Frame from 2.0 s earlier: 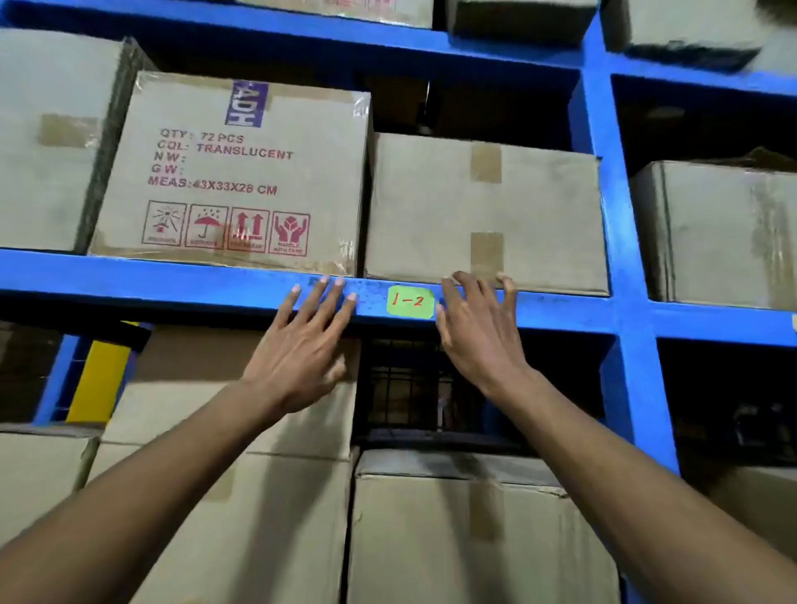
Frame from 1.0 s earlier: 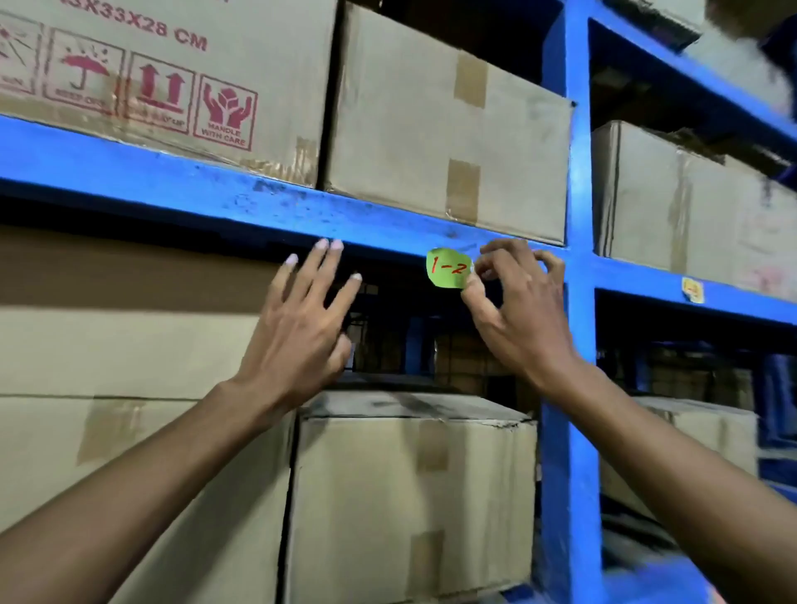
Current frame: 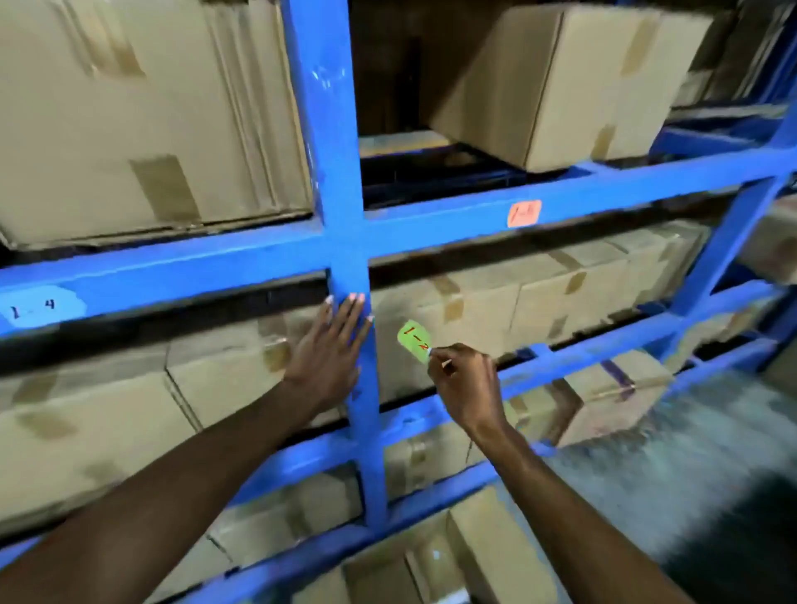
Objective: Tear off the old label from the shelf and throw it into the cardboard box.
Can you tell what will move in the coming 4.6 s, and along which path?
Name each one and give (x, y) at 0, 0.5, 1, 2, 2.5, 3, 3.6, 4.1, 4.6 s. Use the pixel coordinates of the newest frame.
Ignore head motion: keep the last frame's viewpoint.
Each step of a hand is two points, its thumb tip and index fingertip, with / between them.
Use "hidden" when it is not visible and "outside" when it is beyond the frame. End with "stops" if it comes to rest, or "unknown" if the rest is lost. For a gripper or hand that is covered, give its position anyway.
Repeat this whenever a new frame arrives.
old green 1-2 label: (416, 340) (442, 540) (430, 548) hidden hidden hidden (428, 559) stops
old blue 1-4 label: (40, 306) (40, 306) (40, 306) (40, 306) (80, 313) (131, 319) (402, 386) (442, 543) (377, 589)
left hand: (357, 363)/(365, 309) (357, 416)/(374, 365) (367, 417)/(381, 368) outside outside outside (334, 371)/(353, 316) (363, 431)/(378, 381) (362, 436)/(375, 381)
right hand: (434, 364)/(429, 368) (445, 542)/(440, 555) (441, 550)/(443, 547) (96, 352)/(114, 313) (54, 326)/(76, 309) (71, 329)/(71, 332) (414, 390)/(408, 392) (448, 532)/(453, 536) (457, 530)/(449, 528)

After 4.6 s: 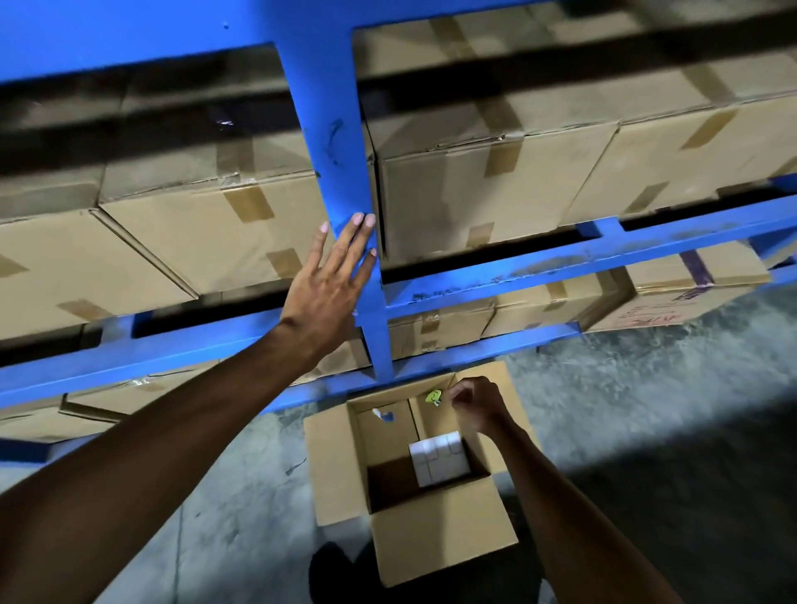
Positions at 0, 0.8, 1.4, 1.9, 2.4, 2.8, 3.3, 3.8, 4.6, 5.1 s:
old orange 1-3 label: hidden hidden hidden hidden hidden hidden (387, 252) (406, 387) hidden hidden
left hand: (353, 304)/(373, 239) (482, 90)/outside unknown
right hand: (455, 404)/(447, 401) (594, 99)/(595, 71) unknown

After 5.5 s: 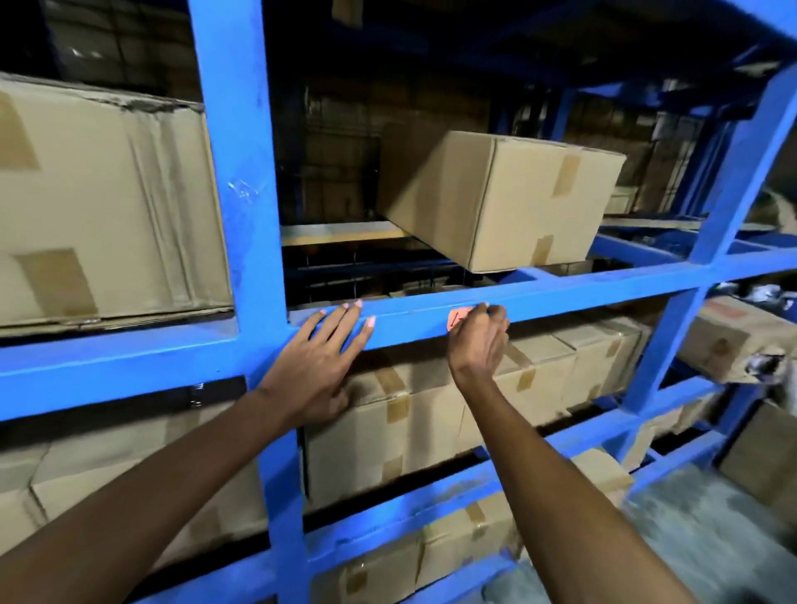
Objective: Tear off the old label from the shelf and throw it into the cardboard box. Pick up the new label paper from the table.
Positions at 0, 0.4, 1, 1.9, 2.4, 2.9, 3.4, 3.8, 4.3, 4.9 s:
old pink 1-5 label: (461, 319) (461, 319) (380, 485) hidden hidden hidden hidden hidden hidden hidden
left hand: (340, 396)/(357, 324) (347, 395)/(359, 322) (292, 518)/(310, 456) (280, 532)/(308, 480) (294, 557)/(308, 499) outside unknown
right hand: (469, 322)/(483, 310) (474, 315)/(484, 315) (398, 488)/(405, 495) outside outside outside unknown

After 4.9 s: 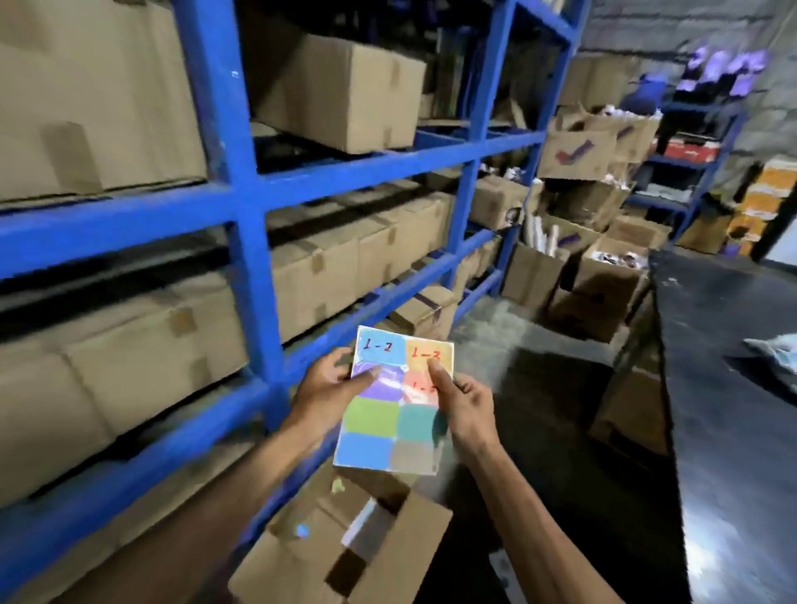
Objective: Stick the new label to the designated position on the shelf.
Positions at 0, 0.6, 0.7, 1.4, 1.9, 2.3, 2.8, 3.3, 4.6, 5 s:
multicolored numbered label sheet: (395, 401) outside outside outside outside outside outside outside outside outside
new blue 1-2 label: (380, 346) outside outside outside outside outside outside outside outside outside
new purple 1-4 label: (380, 382) outside outside outside outside outside outside outside outside hidden
new orange 1-3 label: (428, 355) (30, 211) outside outside outside outside outside outside outside outside
left hand: (379, 375)/(372, 357) outside outside outside outside outside outside outside unknown
right hand: (429, 368)/(421, 392) (70, 245)/(62, 268) (63, 211)/(64, 204) outside outside outside outside outside unknown

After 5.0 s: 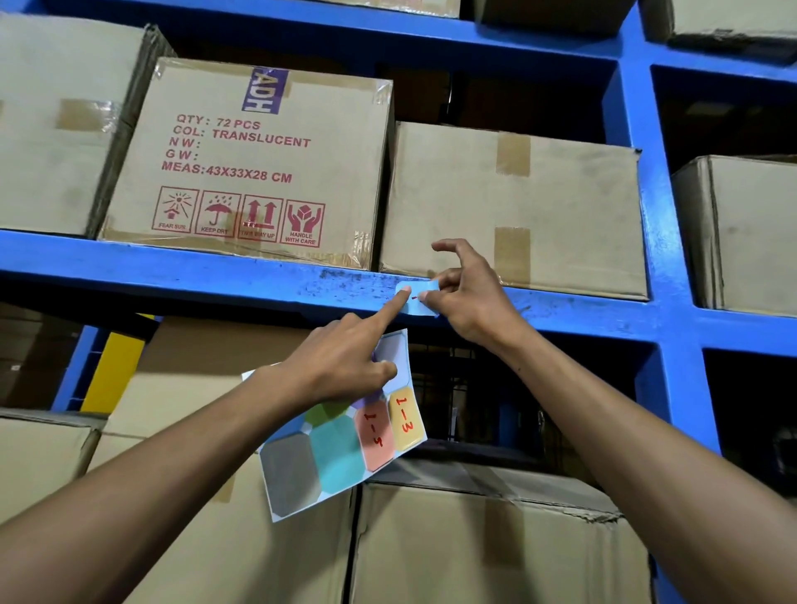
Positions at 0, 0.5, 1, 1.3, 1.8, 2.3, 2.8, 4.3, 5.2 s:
multicolored numbered label sheet: (341, 421) (322, 431) (318, 436) (318, 439) (317, 430) (320, 464) (405, 465) outside outside
new purple 1-4 label: hidden hidden hidden hidden hidden hidden (385, 430) outside outside
new orange 1-3 label: (405, 417) (380, 421) (373, 425) (372, 429) (369, 421) (376, 454) (439, 391) outside outside
left hand: (390, 354)/(411, 271) (378, 361)/(400, 280) (378, 364)/(399, 280) (376, 367)/(398, 281) (375, 355)/(401, 274) (378, 389)/(400, 299) (372, 411)/(345, 340) outside outside
right hand: (421, 293)/(429, 245) (419, 290)/(431, 244) (423, 291)/(434, 230) (425, 293)/(436, 239) (447, 322)/(426, 278) (470, 373)/(453, 312) (417, 434)/(413, 410) outside outside

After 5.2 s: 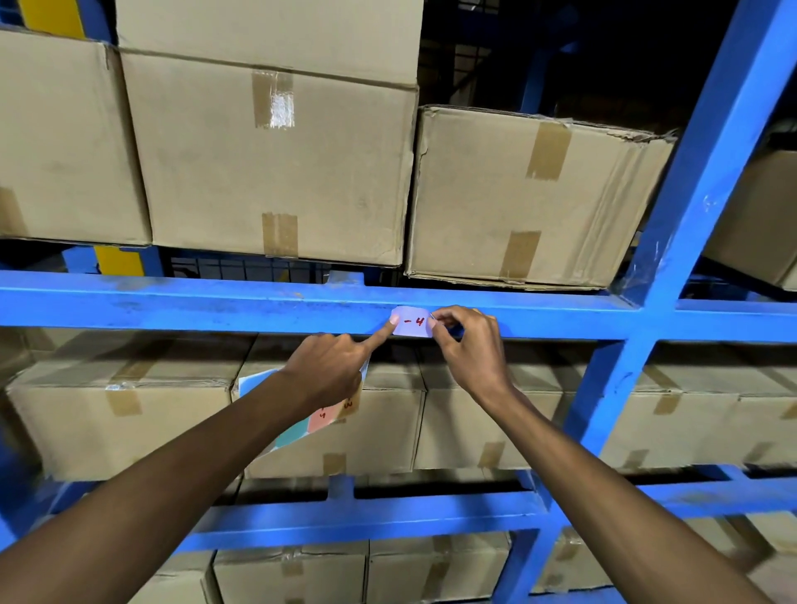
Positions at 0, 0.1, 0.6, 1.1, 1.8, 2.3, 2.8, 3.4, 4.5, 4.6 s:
multicolored numbered label sheet: (305, 417) (305, 416) (301, 418) (288, 389) (265, 389) (446, 429) (692, 384) (792, 350) outside outside
new orange 1-3 label: (350, 403) (350, 404) (344, 409) (340, 402) (432, 400) (497, 399) (741, 327) outside outside outside
left hand: (359, 354)/(395, 305) (360, 355)/(395, 303) (351, 354)/(394, 302) (345, 344)/(399, 300) (342, 365)/(397, 322) (445, 384)/(452, 311) (654, 335)/(620, 275) (786, 302)/outside outside outside
right hand: (431, 321)/(430, 322) (430, 316)/(429, 321) (431, 311)/(451, 332) (421, 316)/(432, 297) (423, 334)/(448, 299) (498, 310)/(497, 311) (778, 351)/outside outside outside outside

